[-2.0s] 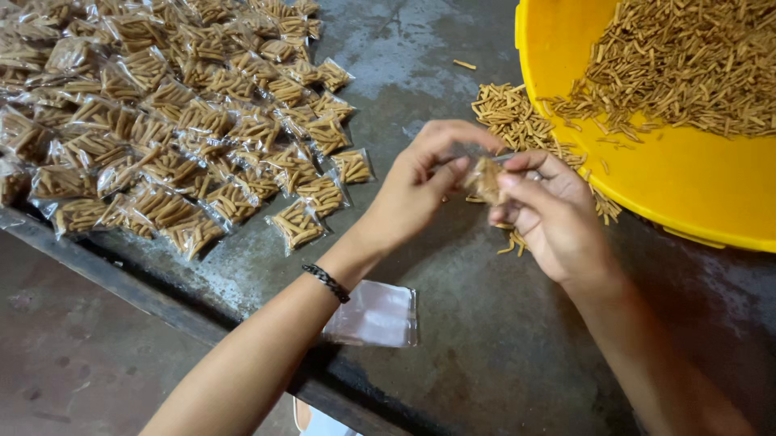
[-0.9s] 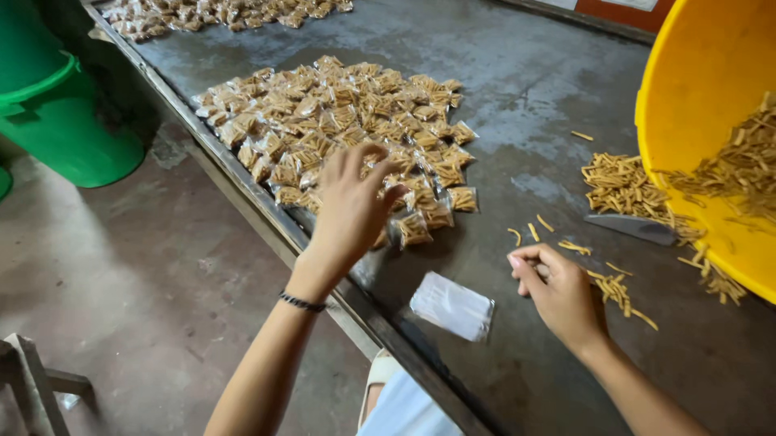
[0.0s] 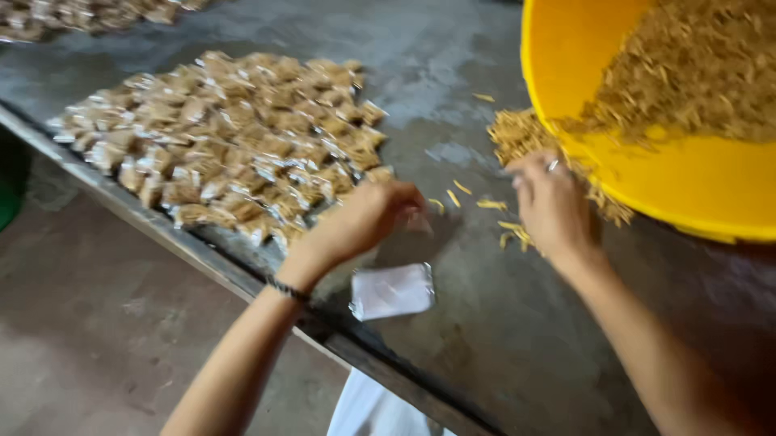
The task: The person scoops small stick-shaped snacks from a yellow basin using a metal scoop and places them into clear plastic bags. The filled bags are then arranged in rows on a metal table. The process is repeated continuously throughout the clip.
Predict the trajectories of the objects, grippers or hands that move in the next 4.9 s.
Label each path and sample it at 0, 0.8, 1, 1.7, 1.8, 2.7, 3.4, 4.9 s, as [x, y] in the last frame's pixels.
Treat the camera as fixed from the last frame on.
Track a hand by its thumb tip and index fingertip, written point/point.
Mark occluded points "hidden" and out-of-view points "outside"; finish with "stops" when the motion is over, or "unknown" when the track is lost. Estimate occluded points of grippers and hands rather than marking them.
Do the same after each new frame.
metal scoop: [509, 173] [602, 229] [525, 295] [538, 174] [526, 174] [499, 186] [532, 159] hidden
clear plastic snack bag: [416, 220] [545, 138] [530, 129] [489, 172] [472, 182] [462, 213] [479, 210] [483, 224]
left hand: [411, 211]/[419, 212] [536, 130]/[539, 133] [529, 122]/[526, 124] [487, 168]/[487, 162] [468, 180]/[470, 176] [469, 200]/[472, 199] [481, 222]/[487, 215] [485, 239]/[496, 228]
right hand: [519, 182]/[510, 169] [629, 221]/[607, 229] [535, 279]/[530, 282] [554, 190]/[553, 183] [549, 188]/[549, 181] [504, 195]/[495, 193] [560, 159]/[557, 156] [506, 185]/[500, 186]

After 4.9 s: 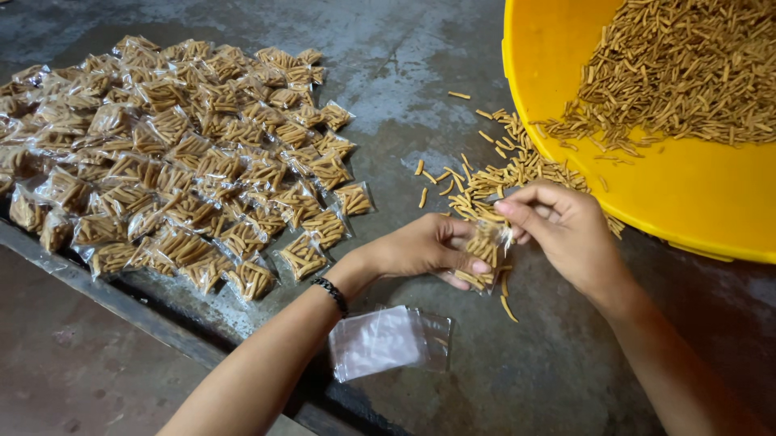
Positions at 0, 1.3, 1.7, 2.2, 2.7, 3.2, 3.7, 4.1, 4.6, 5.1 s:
metal scoop: hidden hidden hidden hidden hidden [492, 215] [492, 215] [492, 215] [531, 207] [521, 210]
clear plastic snack bag: [485, 252] [489, 247] [482, 224] [493, 186] [492, 200] [491, 213] [338, 175] [219, 231] hidden hidden
left hand: [490, 273]/[498, 253] [489, 230]/[495, 225] [484, 217]/[482, 205] [477, 194]/[473, 192] [475, 195]/[464, 204] [488, 230]/[499, 201] [337, 186]/[339, 174] [213, 226]/[201, 225] [401, 348]/[389, 305] [411, 331]/[410, 323]
right hand: [510, 206]/[501, 206] [502, 211]/[492, 207] [490, 221]/[492, 214] [498, 205]/[513, 208] [514, 200]/[528, 184] [506, 205]/[498, 201] [486, 216]/[481, 218] [531, 190]/[523, 188] [561, 210]/[557, 186] [525, 219]/[518, 200]

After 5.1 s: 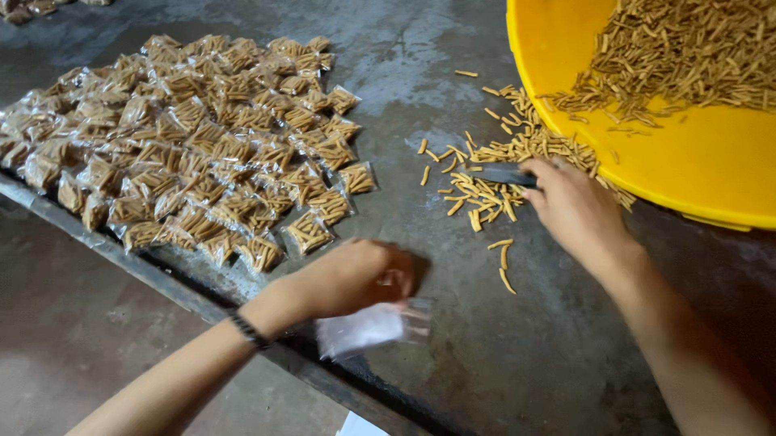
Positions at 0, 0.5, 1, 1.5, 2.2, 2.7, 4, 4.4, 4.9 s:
metal scoop: [506, 176] [522, 184] [515, 218] [494, 163] [510, 161] [508, 157] [479, 182] [493, 167] [501, 152]
clear plastic snack bag: [406, 309] [423, 221] [515, 175] [438, 177] [441, 183] [439, 182] [446, 216] [466, 215] [466, 210]
left hand: [409, 300]/[409, 293] [410, 207]/[406, 212] [508, 164]/[511, 174] [435, 170]/[431, 172] [432, 173]/[438, 183] [438, 173]/[443, 182] [454, 206]/[458, 197] [465, 240]/[483, 215] [473, 237]/[472, 227]
right hand: [528, 193]/[522, 174] [550, 190]/[541, 193] [537, 203]/[521, 201] [521, 173]/[519, 169] [532, 167]/[533, 166] [531, 166]/[533, 167] [498, 188]/[490, 193] [515, 164]/[523, 162] [503, 178]/[499, 165]

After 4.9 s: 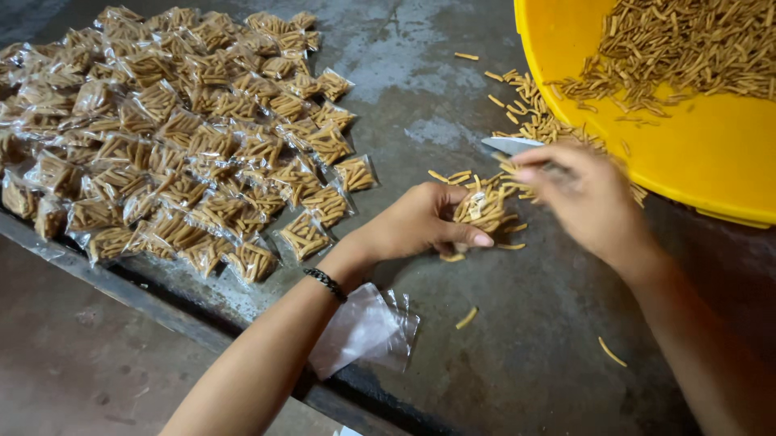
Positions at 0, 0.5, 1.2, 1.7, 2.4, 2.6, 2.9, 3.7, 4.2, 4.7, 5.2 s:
clear plastic snack bag: [481, 213] [478, 219] [481, 209] [468, 184] [481, 196] [489, 212] [471, 195] [449, 199] [460, 196] [457, 201] [458, 193]
left hand: [490, 244]/[487, 232] [488, 241]/[493, 229] [486, 232]/[477, 229] [480, 193]/[474, 195] [485, 220]/[478, 205] [502, 229]/[496, 221] [476, 209]/[479, 172] [456, 211]/[465, 191] [465, 218]/[477, 174] [468, 196]/[471, 201] [459, 223]/[450, 203]
right hand: [519, 176]/[514, 162] [498, 206]/[487, 195] [547, 178]/[550, 135] [595, 266]/[599, 283] [495, 182]/[487, 154] [498, 191]/[498, 197] [493, 177]/[482, 166] [469, 188]/[467, 179] [484, 180]/[483, 168] [479, 180]/[472, 176] [489, 174]/[481, 167]

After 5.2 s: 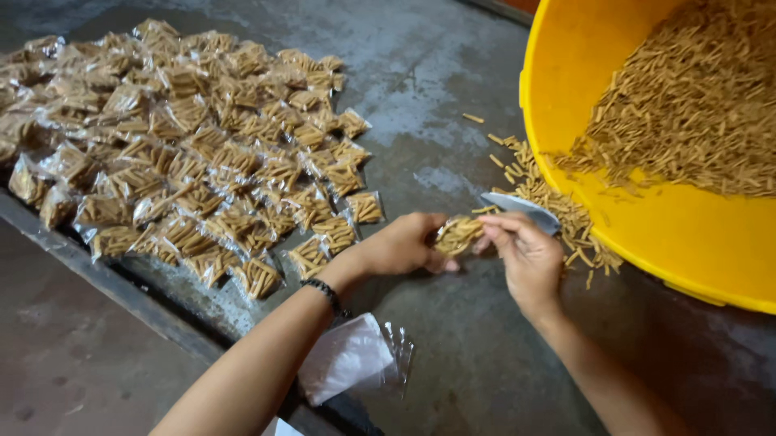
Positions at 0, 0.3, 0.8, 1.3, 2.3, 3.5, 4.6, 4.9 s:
clear plastic snack bag: [457, 236] [468, 233] [474, 235] [477, 243] [599, 236] [474, 206] [404, 108] [140, 119]
left hand: [455, 265]/[447, 245] [465, 256]/[469, 231] [475, 263]/[472, 251] [484, 271]/[485, 260] [456, 188]/[492, 221] [468, 210]/[454, 217] [374, 94]/[381, 97] [116, 84]/[110, 137]
right hand: [489, 223]/[482, 217] [560, 195]/[559, 165] [485, 222]/[481, 218] [493, 220]/[489, 221] [596, 206]/[601, 213] [488, 218]/[499, 232] [470, 235]/[441, 230] [461, 248]/[435, 246]

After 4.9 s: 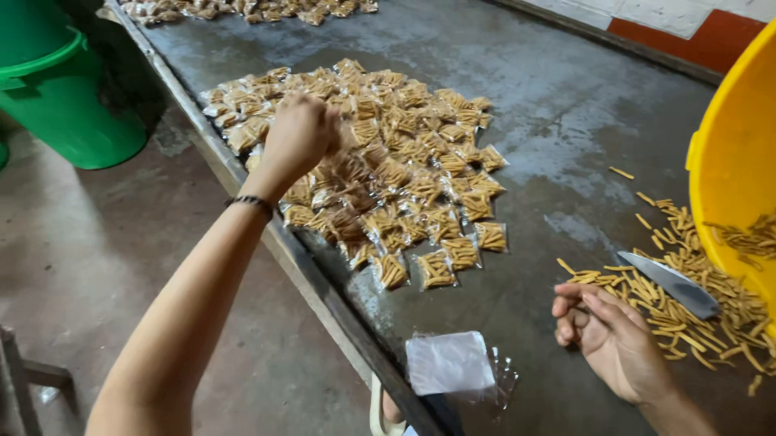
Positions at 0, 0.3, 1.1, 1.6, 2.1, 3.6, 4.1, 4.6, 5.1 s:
metal scoop: [671, 283] [671, 283] [642, 280] [682, 300] [689, 270] [646, 271] [730, 241] [683, 263] [683, 263]
clear plastic snack bag: [343, 133] [324, 184] hidden hidden hidden hidden hidden hidden hidden
clear plastic snack bag: hidden hidden [491, 368] [506, 359] [569, 256] [589, 296] [602, 298] [591, 303] [595, 313]
left hand: [337, 108]/[322, 143] [328, 160]/[318, 163] [501, 367]/[498, 346] [515, 342]/[512, 337] [572, 248]/[564, 258] [593, 322]/[616, 290] [603, 307]/[584, 301] [598, 315]/[596, 304] [598, 330]/[603, 329]
right hand: [589, 300]/[560, 291] [584, 305]/[561, 296] [660, 296]/[656, 286] [694, 308]/[698, 300] [672, 279]/[679, 273] [655, 293]/[651, 293] [773, 269]/[755, 267] [610, 285]/[602, 273] [686, 265]/[671, 252]

